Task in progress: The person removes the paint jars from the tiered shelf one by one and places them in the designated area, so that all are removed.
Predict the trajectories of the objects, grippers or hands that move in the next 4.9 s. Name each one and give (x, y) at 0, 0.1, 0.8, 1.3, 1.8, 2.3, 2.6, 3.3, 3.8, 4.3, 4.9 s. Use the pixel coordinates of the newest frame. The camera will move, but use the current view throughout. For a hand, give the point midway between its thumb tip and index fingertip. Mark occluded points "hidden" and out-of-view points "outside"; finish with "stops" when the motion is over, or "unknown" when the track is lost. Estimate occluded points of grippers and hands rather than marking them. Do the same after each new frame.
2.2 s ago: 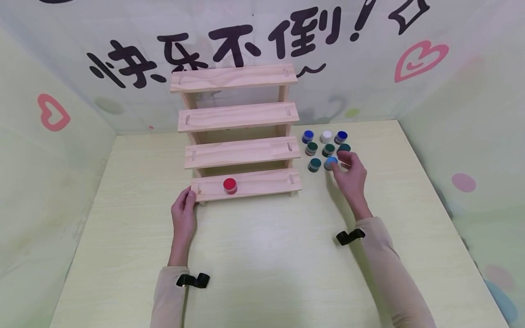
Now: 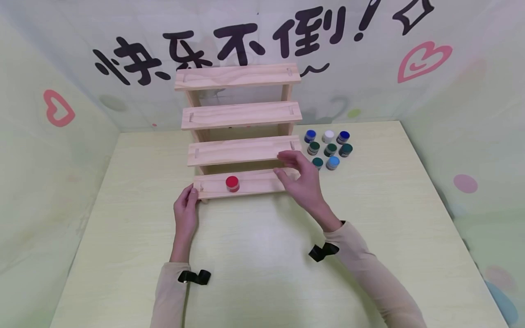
red paint jar: (232, 184) (232, 184) (232, 184) (232, 184) (233, 184) (235, 183) (241, 177) (263, 164) (285, 158) (314, 148) (342, 144)
right hand: (278, 162) (274, 164) (246, 174) (234, 182) (230, 182) (231, 182) (239, 177) (260, 163) (283, 157) (313, 146) (343, 140)

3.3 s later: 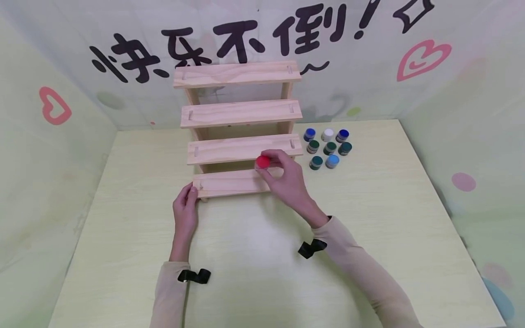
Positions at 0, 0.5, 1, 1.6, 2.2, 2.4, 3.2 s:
red paint jar: (263, 163) (285, 157) (315, 147) (343, 143) (358, 148) (358, 152) (351, 160)
right hand: (260, 162) (283, 155) (314, 144) (343, 139) (358, 144) (360, 147) (354, 157)

